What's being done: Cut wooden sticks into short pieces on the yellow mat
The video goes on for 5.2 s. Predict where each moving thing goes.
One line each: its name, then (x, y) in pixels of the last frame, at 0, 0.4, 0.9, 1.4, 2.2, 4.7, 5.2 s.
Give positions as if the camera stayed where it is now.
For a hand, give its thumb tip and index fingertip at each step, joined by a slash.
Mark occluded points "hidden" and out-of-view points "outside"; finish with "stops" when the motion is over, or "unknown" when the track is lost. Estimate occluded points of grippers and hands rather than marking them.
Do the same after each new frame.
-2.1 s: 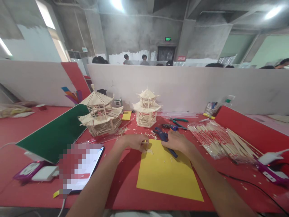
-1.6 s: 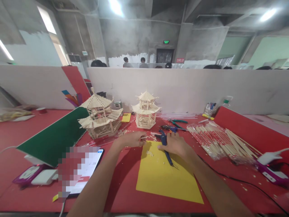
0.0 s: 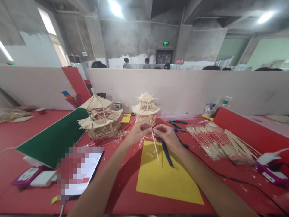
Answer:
long wooden stick: (155, 145) (162, 142) (159, 136) hidden hidden (168, 125) (167, 125)
left hand: (154, 129)/(154, 129) (153, 128)/(153, 129) (151, 129)/(150, 132) (143, 129)/(144, 131) (154, 133)/(153, 135) (86, 157)/(95, 144) unknown

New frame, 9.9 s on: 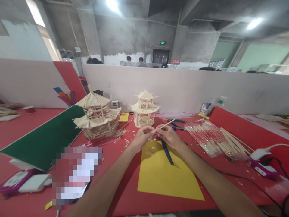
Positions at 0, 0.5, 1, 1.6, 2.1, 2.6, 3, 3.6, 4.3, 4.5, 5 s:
long wooden stick: (165, 125) (168, 124) (166, 124) (166, 125) (164, 126) (165, 126) (165, 125) (165, 125) (164, 125) (162, 123) (154, 116)
left hand: (156, 132)/(155, 131) (157, 131)/(155, 134) (155, 131)/(155, 135) (155, 132)/(154, 137) (157, 131)/(155, 133) (156, 130)/(155, 132) (156, 132)/(155, 135) (155, 132)/(153, 139) (153, 131)/(151, 136) (151, 129)/(150, 135) (146, 125)/(146, 130)
right hand: (157, 130)/(157, 129) (156, 129)/(156, 129) (156, 131)/(155, 130) (156, 131)/(156, 129) (157, 130)/(157, 130) (157, 129)/(157, 129) (155, 131)/(155, 130) (156, 131)/(155, 130) (155, 130)/(154, 128) (154, 132)/(153, 131) (162, 151)/(168, 137)

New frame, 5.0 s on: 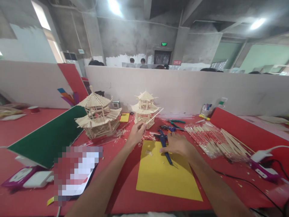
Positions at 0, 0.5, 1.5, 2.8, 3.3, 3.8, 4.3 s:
blue cutting pliers: (165, 146) (165, 139) (155, 132) (155, 132) (159, 124) (157, 126) (152, 134)
long wooden stick: (154, 117) (152, 117) (152, 115) (153, 117) (160, 109) (156, 112) (147, 121)
left hand: (146, 125)/(146, 131) (145, 124)/(144, 130) (144, 123)/(144, 129) (144, 125)/(144, 130) (144, 142)/(142, 145) (144, 147)/(141, 149) (144, 132)/(151, 126)
right hand: (161, 151)/(168, 138) (165, 142)/(167, 134) (155, 132)/(149, 127) (155, 132)/(150, 132) (160, 127)/(155, 121) (158, 129)/(153, 125) (153, 137)/(149, 132)

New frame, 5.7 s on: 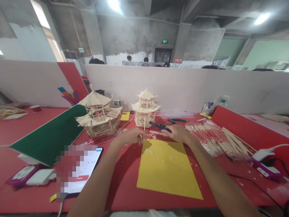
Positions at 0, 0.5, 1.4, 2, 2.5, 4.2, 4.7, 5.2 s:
blue cutting pliers: (162, 127) (161, 127) (162, 123) (162, 123) (168, 118) (175, 119) (178, 117) (173, 119)
long wooden stick: (144, 127) (151, 132) (147, 135) (148, 135) (157, 125) (166, 123) (169, 121) (165, 124)
yellow mat: (167, 169) (167, 169) (167, 169) (167, 169) (167, 169) (168, 169) (167, 160) (167, 160)
left hand: (143, 141)/(145, 142) (146, 153)/(148, 151) (141, 152)/(143, 151) (144, 148)/(146, 148) (151, 140)/(154, 140) (155, 144)/(159, 143) (152, 147)/(157, 146) unknown
right hand: (162, 131)/(166, 133) (161, 131)/(165, 132) (163, 126)/(166, 130) (163, 127)/(166, 131) (160, 124)/(161, 126) (165, 122)/(168, 122) (168, 120)/(171, 120) (164, 124)/(167, 122)

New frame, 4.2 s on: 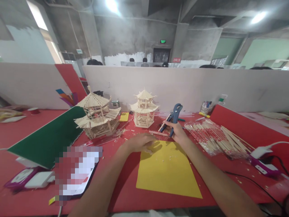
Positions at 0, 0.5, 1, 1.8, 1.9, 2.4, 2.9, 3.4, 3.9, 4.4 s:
blue cutting pliers: (173, 119) (176, 117) (172, 118) (167, 119) (168, 119) (170, 119) (163, 121) (166, 120) stops
long wooden stick: (164, 123) (167, 120) (163, 124) (160, 125) (160, 125) (159, 124) (156, 124) (159, 121) stops
yellow mat: (167, 169) (166, 160) stops
right hand: (164, 122)/(167, 122) (166, 120)/(170, 120) (163, 124)/(166, 122) (158, 126)/(161, 125) (157, 125)/(160, 125) (158, 125)/(160, 125) (153, 129)/(155, 129) (155, 127)/(157, 127) stops

